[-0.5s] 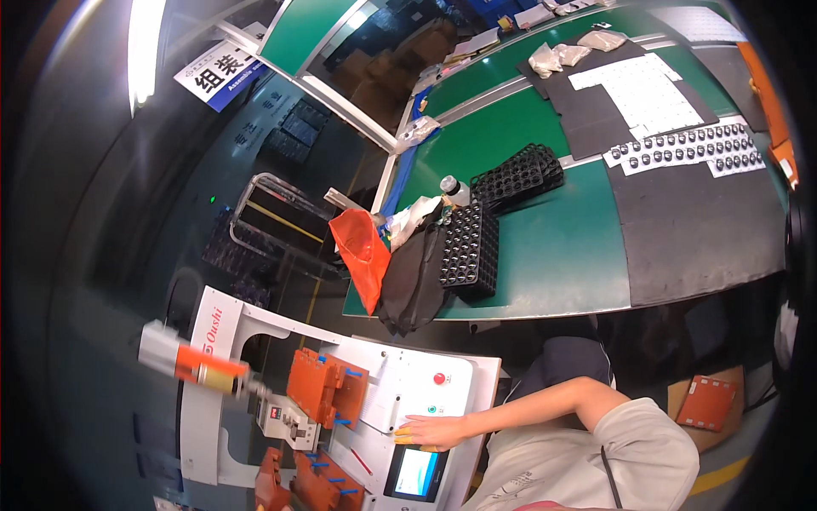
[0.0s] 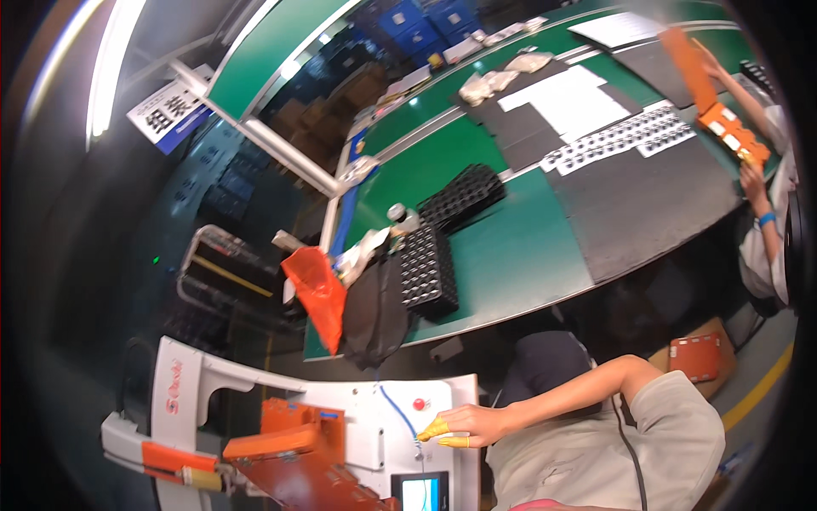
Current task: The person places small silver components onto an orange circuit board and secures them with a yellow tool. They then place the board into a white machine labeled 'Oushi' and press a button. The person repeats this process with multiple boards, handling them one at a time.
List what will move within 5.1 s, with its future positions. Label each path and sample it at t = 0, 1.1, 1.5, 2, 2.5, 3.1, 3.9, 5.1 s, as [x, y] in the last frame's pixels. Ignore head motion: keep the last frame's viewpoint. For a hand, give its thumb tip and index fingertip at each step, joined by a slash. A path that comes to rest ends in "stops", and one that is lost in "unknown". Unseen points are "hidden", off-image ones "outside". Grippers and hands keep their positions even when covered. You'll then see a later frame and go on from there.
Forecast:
orange hinged fixture board: [294, 473] [541, 316] [532, 282] [529, 255] [529, 253] [523, 223] [532, 224] [532, 254]
left hand: [370, 451]/[376, 424] [498, 376]/[497, 360] [494, 343]/[493, 326] [512, 317]/[498, 299] [521, 320]/[503, 303] [522, 319]/[504, 305] [523, 319]/[505, 304] [525, 316]/[495, 285]
right hand: [444, 445]/[423, 435] [574, 320]/[564, 322] [559, 266]/[547, 273] [561, 285]/[573, 261] [553, 304]/[534, 266] [526, 158]/[527, 155] [547, 169]/[547, 166] [564, 295]/[557, 278]

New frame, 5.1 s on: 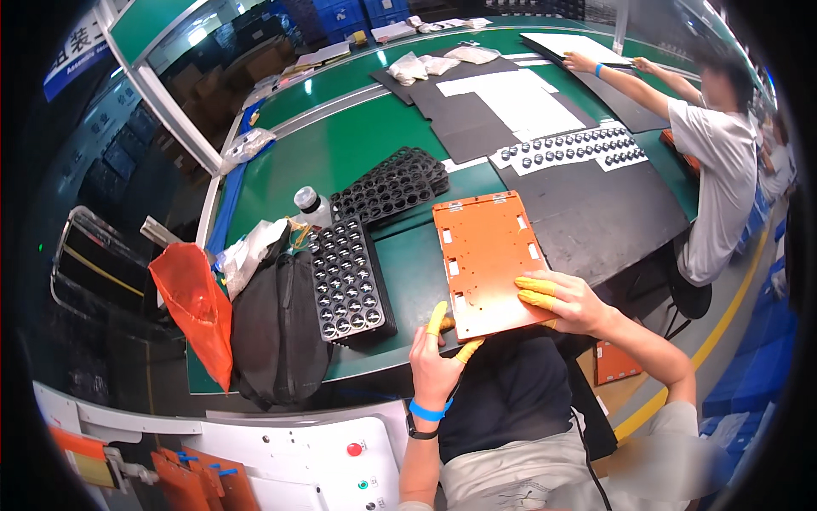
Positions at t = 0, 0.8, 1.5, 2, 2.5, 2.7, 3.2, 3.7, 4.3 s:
orange hinged fixture board: [492, 264] [496, 269] [495, 270] [495, 275] [488, 266] [489, 263] [484, 232] [476, 233] [448, 244]
stack of empty black plastic trays: [389, 188] [377, 192] [374, 196] [374, 190] [389, 185] stops
left hand: [481, 339]/[443, 303] [484, 337]/[452, 306] [486, 343]/[456, 317] [484, 344]/[453, 314] [484, 345]/[452, 315] [482, 343]/[454, 318] [485, 347]/[461, 327] [484, 354]/[459, 338] [475, 364]/[446, 354]
right hand: [532, 313]/[526, 294] [396, 220]/[372, 173] [416, 212]/[365, 168] [412, 220]/[365, 165] [520, 341]/[492, 290] [521, 318]/[497, 286] [487, 96]/[482, 95] [470, 121]/[463, 121] [419, 143]/[432, 135]

